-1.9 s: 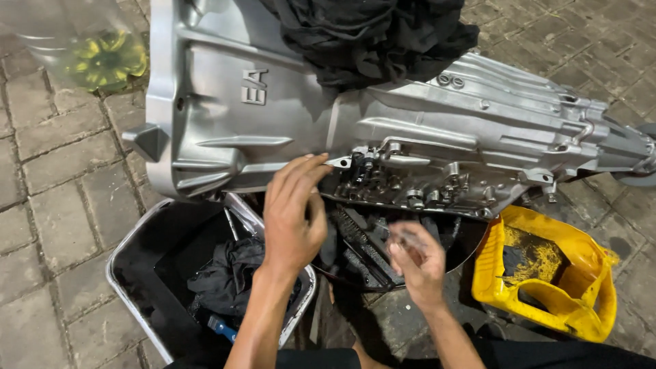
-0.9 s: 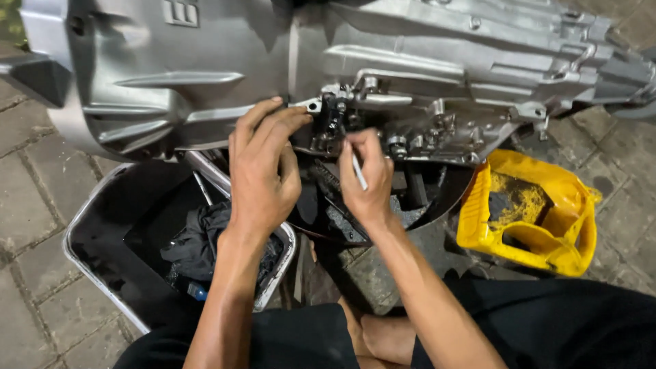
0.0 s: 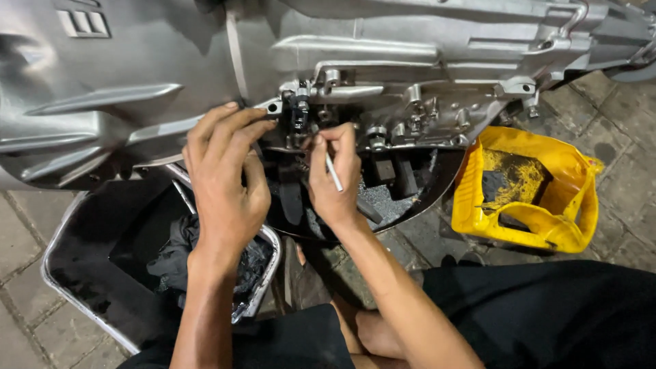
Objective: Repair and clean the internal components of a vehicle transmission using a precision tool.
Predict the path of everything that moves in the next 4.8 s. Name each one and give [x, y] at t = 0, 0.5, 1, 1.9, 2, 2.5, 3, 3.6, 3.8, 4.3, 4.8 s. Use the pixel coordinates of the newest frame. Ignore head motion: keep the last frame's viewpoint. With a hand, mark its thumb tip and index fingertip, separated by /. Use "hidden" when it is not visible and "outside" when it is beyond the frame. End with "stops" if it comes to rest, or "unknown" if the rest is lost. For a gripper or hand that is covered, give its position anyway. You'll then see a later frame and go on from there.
thin silver-handled wire brush: [329, 164] [316, 170] [319, 162] [316, 167] [311, 167] [343, 170] [346, 138] [336, 119] [327, 160] [337, 110] [316, 166]
left hand: [244, 150]/[274, 128] [246, 159]/[275, 136] [245, 158]/[276, 135] [250, 153]/[281, 137] [251, 154]/[282, 140] [250, 156]/[283, 144] [243, 168]/[269, 152] [236, 176]/[261, 155] [235, 177]/[260, 155] [238, 185]/[263, 167] [241, 189]/[268, 169]
right hand: [319, 139]/[318, 137] [311, 146]/[308, 147] [310, 139]/[308, 140] [314, 145]/[310, 142] [307, 146]/[306, 143] [328, 156]/[326, 151] [331, 138]/[322, 128] [322, 144]/[328, 141] [315, 152]/[316, 147] [325, 129]/[328, 134] [318, 146]/[321, 149]

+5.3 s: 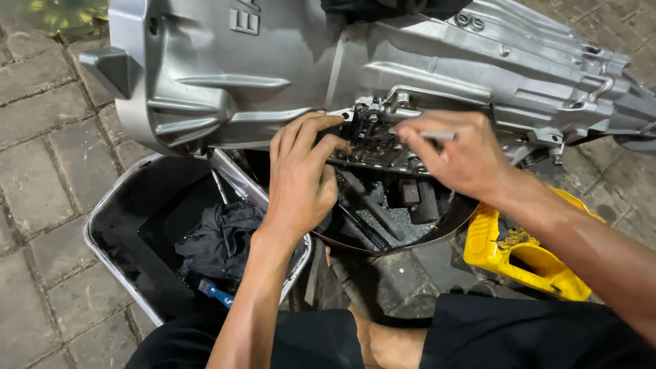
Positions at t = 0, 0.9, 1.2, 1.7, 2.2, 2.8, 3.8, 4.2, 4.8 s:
thin silver-handled wire brush: [420, 133] [444, 120] [401, 158] [405, 130] [422, 147] [424, 151] [418, 155] [419, 157] [431, 167]
left hand: [319, 170]/[346, 157] [317, 177]/[344, 155] [320, 177]/[346, 156] [318, 178]/[346, 159] [322, 178]/[349, 157] [325, 178]/[351, 156] [326, 180]/[351, 158] [326, 182]/[352, 160] [333, 175]/[356, 162]
right hand: [406, 133]/[404, 144] [423, 114]/[416, 120] [403, 147]/[385, 135] [394, 129]/[396, 117] [405, 139]/[400, 130] [405, 135]/[406, 128] [400, 140]/[400, 135] [401, 144]/[400, 139] [413, 156]/[405, 150]

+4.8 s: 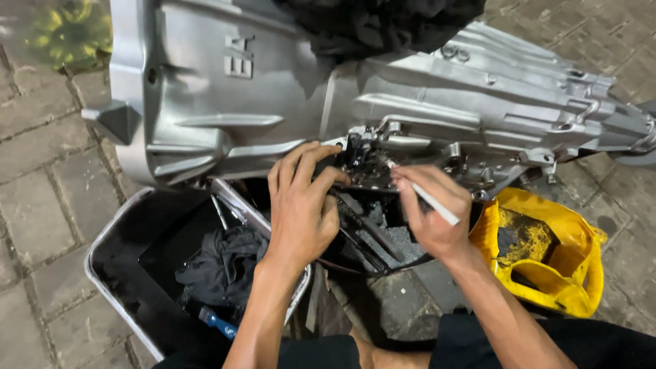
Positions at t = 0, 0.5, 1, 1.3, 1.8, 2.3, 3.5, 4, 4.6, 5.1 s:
thin silver-handled wire brush: [420, 191] [410, 318] [388, 331] [386, 333] [398, 296] [396, 206] [420, 173] [413, 184] [419, 179] [415, 177]
left hand: [323, 202]/[346, 188] [368, 208]/[377, 196] [362, 200]/[357, 155] [362, 208]/[364, 156] [319, 219]/[326, 217] [319, 188]/[315, 185] [314, 174]/[310, 180] stops
right hand: [402, 180]/[395, 174] [397, 312]/[387, 307] [376, 319]/[363, 316] [375, 320]/[360, 317] [392, 285]/[382, 289] [393, 206]/[392, 195] [408, 166]/[392, 158] [401, 175]/[383, 167] [402, 168]/[400, 165] [395, 170]/[391, 168]

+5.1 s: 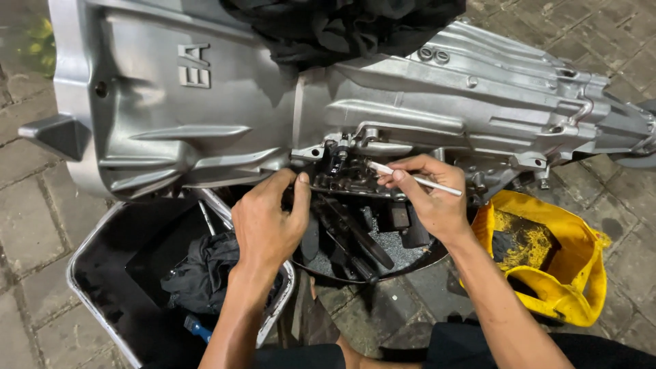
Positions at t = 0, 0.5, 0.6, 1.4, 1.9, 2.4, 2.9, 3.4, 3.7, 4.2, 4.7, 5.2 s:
thin silver-handled wire brush: [412, 177] [409, 184] [395, 195] [413, 186] [411, 183] [417, 182] [413, 181] [406, 186] [408, 186] [392, 205] [402, 190] [404, 186]
left hand: [304, 178]/[303, 184] [303, 178]/[300, 189] [303, 179]/[301, 190] [308, 181]/[306, 189] [314, 185]/[311, 193] [314, 189]/[309, 196] [312, 190]/[308, 197] [312, 189]/[310, 197] [312, 190]/[310, 197] [314, 191]/[310, 199] [316, 193]/[310, 203] [319, 196]/[314, 204]
right hand: [392, 170]/[387, 168] [386, 179]/[384, 176] [377, 193]/[374, 191] [394, 176]/[393, 175] [389, 170]/[387, 173] [394, 170]/[390, 172] [394, 173]/[388, 174] [387, 175]/[383, 175] [391, 172]/[387, 172] [377, 192]/[373, 192] [389, 176]/[388, 177] [387, 173]/[384, 170]

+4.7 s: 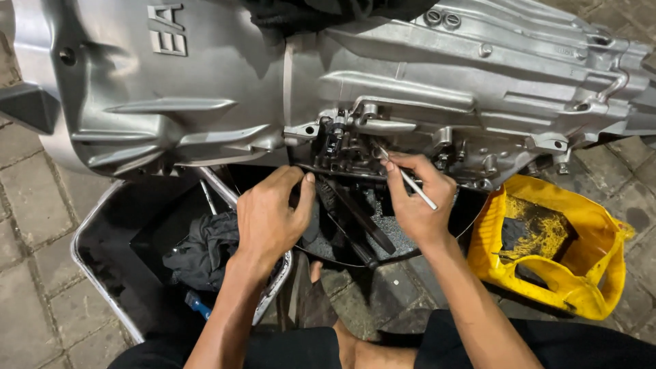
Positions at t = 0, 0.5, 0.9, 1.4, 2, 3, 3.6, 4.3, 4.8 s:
thin silver-handled wire brush: [405, 177] [406, 173] [411, 184] [417, 190] [409, 186] [364, 217] [351, 195] [300, 229] [216, 209]
blue-handled paintbrush: [197, 303] [197, 303] [197, 303] [197, 303] [197, 303] [197, 303] hidden hidden [217, 328]
left hand: [313, 179]/[307, 189] [316, 182]/[312, 190] [315, 181]/[311, 188] [314, 176]/[311, 184] [313, 181]/[310, 187] [315, 235]/[305, 239] [290, 264]/[286, 269] [289, 253]/[300, 213] [204, 197]/[242, 181]
right hand: [391, 163]/[390, 163] [389, 159]/[385, 156] [402, 164]/[397, 166] [402, 169]/[396, 165] [395, 169]/[387, 163] [352, 210]/[349, 200] [344, 187]/[337, 169] [324, 233]/[315, 231] [252, 312]/[208, 317]

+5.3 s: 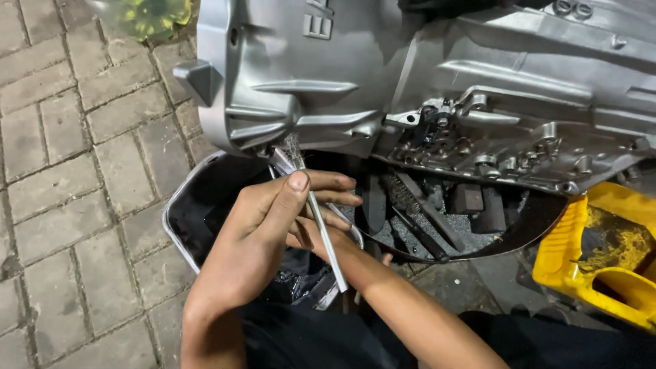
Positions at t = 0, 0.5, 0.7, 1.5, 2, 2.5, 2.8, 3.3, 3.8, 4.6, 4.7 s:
thin silver-handled wire brush: [316, 213] [319, 210] [316, 211] [317, 219] [326, 215] [328, 213] [330, 215] stops
blue-handled paintbrush: hidden hidden hidden [416, 214] [430, 189] [426, 189] [415, 185] [427, 185] [461, 153] [449, 163] [484, 156]
left hand: [306, 171]/[355, 194] [312, 175]/[352, 191] [310, 175]/[350, 190] [335, 204]/[341, 217] [346, 203]/[344, 221] [349, 205]/[346, 219] [351, 204]/[347, 217] [353, 205]/[349, 218] [354, 208]/[342, 225] [356, 209]/[337, 233] [356, 207]/[340, 232]
right hand: [270, 280]/[272, 281] [266, 240]/[269, 243] [277, 222]/[281, 228] [420, 223]/[416, 209] [419, 186]/[416, 176] [415, 193]/[407, 183] [406, 191]/[401, 181] [416, 188]/[412, 190] [449, 160]/[436, 145] [434, 162]/[444, 165] [467, 148]/[465, 160]

